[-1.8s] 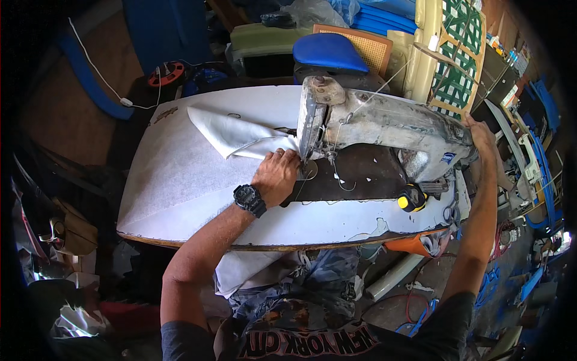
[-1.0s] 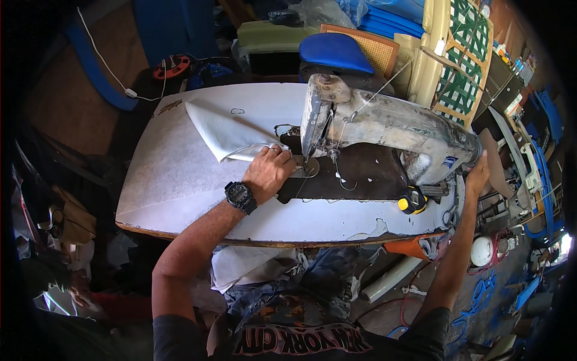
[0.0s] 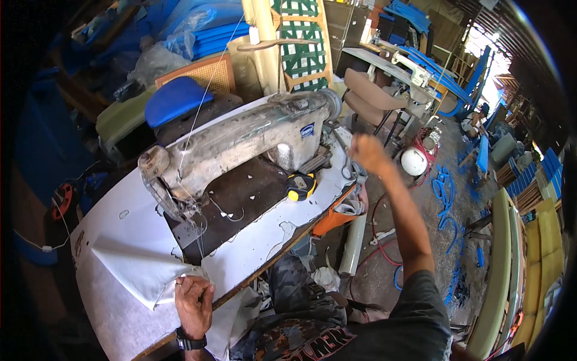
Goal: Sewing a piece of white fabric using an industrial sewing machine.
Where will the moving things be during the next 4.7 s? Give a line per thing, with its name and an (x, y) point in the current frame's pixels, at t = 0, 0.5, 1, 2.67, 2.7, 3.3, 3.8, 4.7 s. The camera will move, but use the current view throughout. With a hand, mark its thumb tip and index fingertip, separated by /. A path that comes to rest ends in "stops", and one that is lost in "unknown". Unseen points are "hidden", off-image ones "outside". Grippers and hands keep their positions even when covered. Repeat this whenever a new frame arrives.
white fabric piece: (131, 293) (137, 291) (136, 304) (152, 309) (152, 308) (150, 310) (149, 312) (146, 318)
large metal scissors: (346, 158) (364, 171) (275, 293) (344, 171) stops
left hand: (210, 289)/(208, 289) (220, 290)/(217, 290) (216, 289)/(213, 286) (274, 310)/(270, 304) (275, 318)/(271, 313) (185, 304)/(176, 284) (185, 303)/(176, 285) (180, 306)/(173, 285)
right hand: (350, 150)/(354, 143) (364, 180)/(371, 182) (310, 311)/(311, 305) (198, 267)/(199, 267) (201, 256)/(203, 262) (242, 210)/(244, 190) (201, 219)/(203, 216) (225, 323)/(214, 316)

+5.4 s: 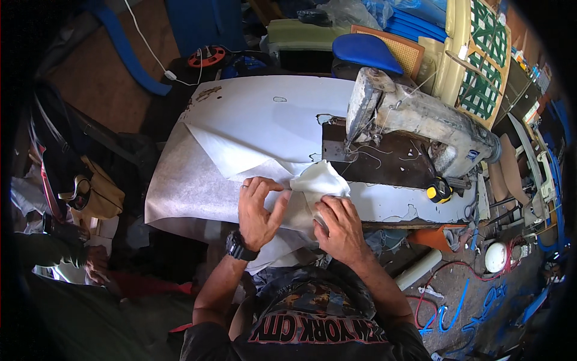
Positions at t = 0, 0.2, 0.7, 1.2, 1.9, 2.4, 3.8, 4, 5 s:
white fabric piece: (234, 185) (256, 179) (246, 183) (237, 184) (235, 185) (257, 176) (253, 188) (275, 189) (271, 190)
large metal scissors: (472, 207) (472, 207) (478, 212) (482, 223) (335, 239) (412, 234) (475, 204) stops
left hand: (279, 197)/(279, 187) (297, 200)/(294, 197) (290, 209)/(288, 207) (291, 218)/(289, 218) (290, 221)/(290, 220) (290, 221)/(286, 220) (309, 242)/(309, 239) (315, 250)/(319, 239) (341, 201)/(346, 193)
right hand: (318, 224)/(319, 204) (316, 235)/(320, 217) (473, 218)/(480, 213) (473, 240)/(473, 241) (350, 281)/(361, 257) (380, 273)/(391, 263) (358, 187)/(359, 177) (402, 188)/(398, 178) (363, 221)/(369, 207)

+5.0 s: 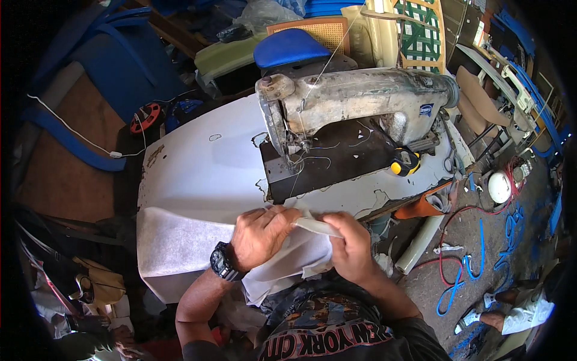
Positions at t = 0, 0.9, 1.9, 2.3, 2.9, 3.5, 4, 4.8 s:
white fabric piece: (221, 239) (227, 227) (241, 234) (240, 233) (243, 232) (246, 233) (245, 233) (232, 224)
left hand: (292, 223)/(293, 215) (290, 202)/(292, 187) (285, 206)/(293, 194) (291, 205)/(297, 190) (284, 197)/(291, 185) (285, 196)/(291, 182) (285, 194)/(291, 181) (291, 188)/(294, 178)
right hand: (324, 233)/(323, 218) (307, 174)/(318, 176) (315, 184)/(316, 172) (305, 176)/(329, 173) (306, 166)/(320, 164) (305, 163)/(322, 162) (300, 166)/(304, 153) (436, 57)/(454, 74)

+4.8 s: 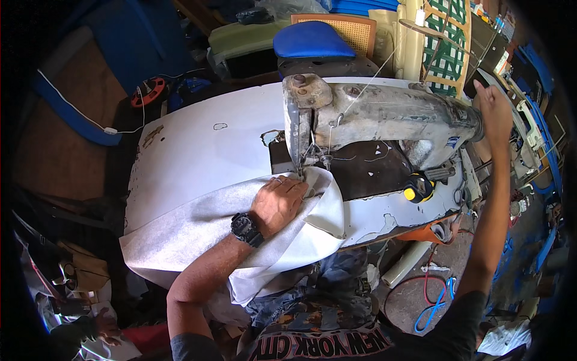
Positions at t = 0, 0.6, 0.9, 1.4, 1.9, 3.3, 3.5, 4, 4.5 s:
white fabric piece: (230, 226) (230, 224) (230, 223) (235, 237) (228, 233) (270, 238) stops
left hand: (299, 195)/(303, 185) (302, 194)/(305, 186) (303, 193)/(305, 188) (278, 172)/(278, 169) (277, 225)/(280, 209) (294, 214)/(293, 203) (295, 214)/(294, 204) (294, 214)/(292, 201) (287, 217)/(299, 204)
right hand: (473, 89)/(485, 110) (486, 107)/(483, 118) (488, 130)/(477, 134) (338, 198)/(324, 186) (346, 215)/(325, 206) (326, 211)/(319, 205) (329, 208)/(319, 201) stops

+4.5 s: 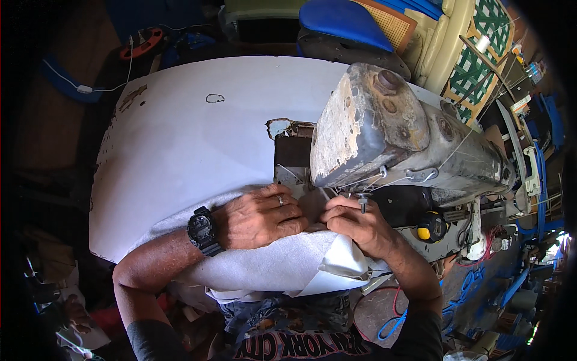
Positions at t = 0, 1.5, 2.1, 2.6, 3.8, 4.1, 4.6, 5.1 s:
white fabric piece: (261, 257) (265, 253) (268, 255) (268, 255) (264, 252) (265, 250) (263, 250) (254, 241)
left hand: (281, 232)/(300, 221) (284, 221)/(300, 204) (286, 225)/(302, 212) (288, 226)/(305, 212) (286, 215)/(306, 199) (289, 218)/(308, 205) (287, 217)/(302, 203) (287, 205)/(302, 194)
right hand: (333, 229)/(329, 224) (332, 219)/(326, 212) (335, 222)/(329, 212) (335, 221)/(326, 213) (334, 210)/(325, 202) (335, 211)/(325, 204) stops

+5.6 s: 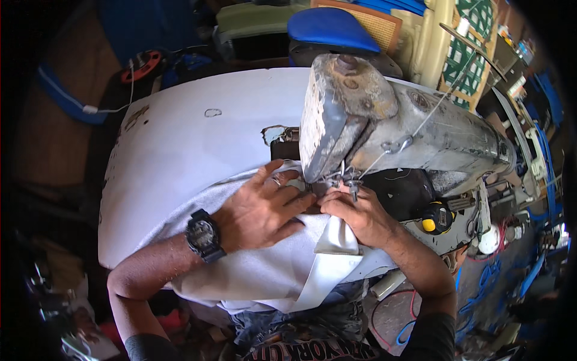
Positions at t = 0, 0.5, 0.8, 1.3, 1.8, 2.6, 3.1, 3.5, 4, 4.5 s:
white fabric piece: (252, 253) (260, 259) (258, 258) (254, 246) (256, 247) (275, 241) (277, 210) (289, 195) (268, 207) (224, 158)
left hand: (300, 224)/(308, 198) (292, 223)/(302, 210) (291, 220)/(304, 206) (288, 212)/(296, 197) (290, 218)/(301, 205) (268, 197)/(284, 186) (283, 184)/(300, 166) (316, 159)/(333, 142) (287, 149)/(304, 129) (266, 126)/(282, 102)
right hand: (331, 214)/(322, 207) (334, 215)/(325, 207) (333, 210)/(324, 205) (330, 217)/(321, 209) (329, 226)/(325, 217) (307, 218)/(305, 209) (299, 207)/(298, 195) (295, 191)/(292, 182) (289, 196)/(284, 187) (301, 203)/(307, 189)

